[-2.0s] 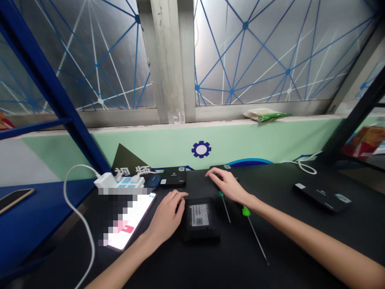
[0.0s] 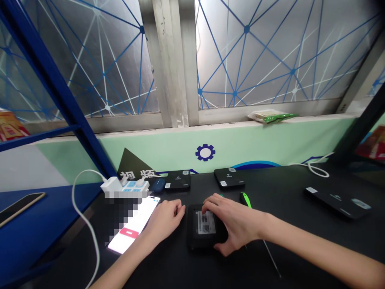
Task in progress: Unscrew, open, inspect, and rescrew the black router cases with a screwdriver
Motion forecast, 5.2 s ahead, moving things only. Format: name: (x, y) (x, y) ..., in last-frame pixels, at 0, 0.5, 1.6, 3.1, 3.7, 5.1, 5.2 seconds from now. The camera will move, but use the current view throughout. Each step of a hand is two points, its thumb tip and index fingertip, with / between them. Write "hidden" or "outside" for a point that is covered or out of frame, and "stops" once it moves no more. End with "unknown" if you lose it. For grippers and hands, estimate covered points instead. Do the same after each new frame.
black router cover with label: (206, 223) (206, 223) (192, 186) stops
green circuit board: hidden hidden (206, 226) (205, 226) (204, 219) (212, 211) (216, 206)
left hand: (184, 206)/(178, 218) (183, 209)/(176, 219) (188, 218)/(178, 229) (185, 215)/(179, 228) (185, 211)/(183, 222) (183, 213)/(181, 223) (183, 215)/(181, 223)
right hand: (221, 250)/(205, 218) (221, 249)/(210, 218) (199, 199)/(198, 184) (218, 217)/(217, 216) (216, 214)/(214, 208) (216, 211)/(218, 209) (218, 208)/(220, 207)

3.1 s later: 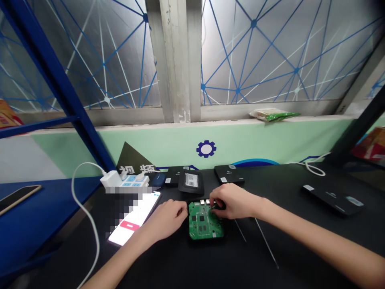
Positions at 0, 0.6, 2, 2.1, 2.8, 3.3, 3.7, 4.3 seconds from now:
green circuit board: (205, 220) (205, 213) (213, 205) (217, 201) (227, 192) (224, 195) (220, 199) (217, 205)
left hand: (185, 209)/(179, 221) (186, 205)/(183, 216) stops
right hand: (219, 211)/(217, 210) (216, 208)/(214, 202) (217, 205)/(219, 203) (219, 203)/(221, 201) (225, 200)/(226, 194) (222, 200)/(225, 198) (220, 201)/(221, 201) (219, 205)/(220, 206)

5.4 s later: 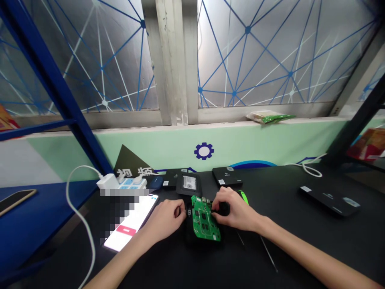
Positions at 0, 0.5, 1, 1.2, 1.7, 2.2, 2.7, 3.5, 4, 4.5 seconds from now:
black router cover with label: (189, 184) (189, 184) (189, 184) (189, 184) (189, 184) (189, 184) (189, 184) (190, 182) (204, 198) (205, 217)
right hand: (216, 215)/(217, 214) (216, 217)/(217, 215) (215, 218)/(214, 217) (215, 217)/(214, 216) (215, 209)/(216, 214) (217, 202)/(212, 200) (193, 199)/(189, 173) (192, 197)/(188, 171) (210, 219)/(199, 186) (213, 246)/(199, 204)

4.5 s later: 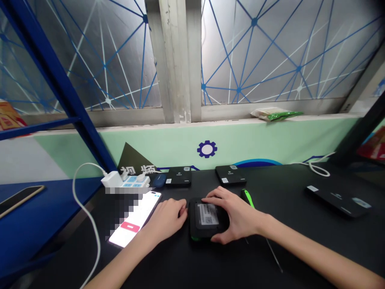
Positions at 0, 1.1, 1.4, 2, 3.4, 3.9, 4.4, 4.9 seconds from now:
lime green and black screwdriver: (253, 207) (253, 207) (253, 207) (253, 207) (253, 207) (253, 207) (261, 220) (259, 203)
black router case shell: (207, 242) (207, 242) (207, 242) (207, 242) (207, 242) (207, 242) (207, 242) (214, 232)
left hand: (184, 208)/(179, 217) (185, 209)/(180, 218) (184, 210)/(180, 217) (182, 207)/(179, 216) (183, 207)/(180, 215) (185, 204)/(178, 214) (193, 203)/(181, 215) (195, 212)/(184, 216)
right hand: (217, 244)/(202, 202) (214, 248)/(202, 204) (213, 251)/(202, 205) (207, 235)/(197, 214) (208, 235)/(198, 214) (240, 182)/(251, 193) (243, 201)/(254, 201) (239, 183)/(254, 194)

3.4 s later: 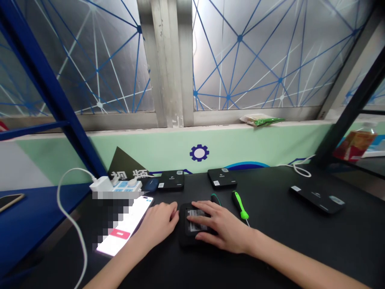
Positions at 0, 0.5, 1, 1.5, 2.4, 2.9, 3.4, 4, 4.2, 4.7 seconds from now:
lime green and black screwdriver: (247, 221) (247, 221) (248, 220) (244, 204) (219, 190) (204, 194) stops
black router cover with label: (197, 221) (198, 221) (198, 221) (199, 220) (194, 227) stops
left hand: (175, 212)/(171, 220) (177, 209)/(170, 219) (184, 207)/(173, 220) (187, 216)/(175, 221) (186, 207)/(182, 214) (185, 206)/(185, 213) (188, 213)/(184, 214) stops
right hand: (199, 238)/(189, 218) (230, 185)/(240, 196) (233, 203)/(243, 203) (228, 186)/(242, 196) (223, 182)/(221, 185) (206, 189)/(205, 190) (206, 204)/(200, 204) (205, 207)/(205, 209) stops

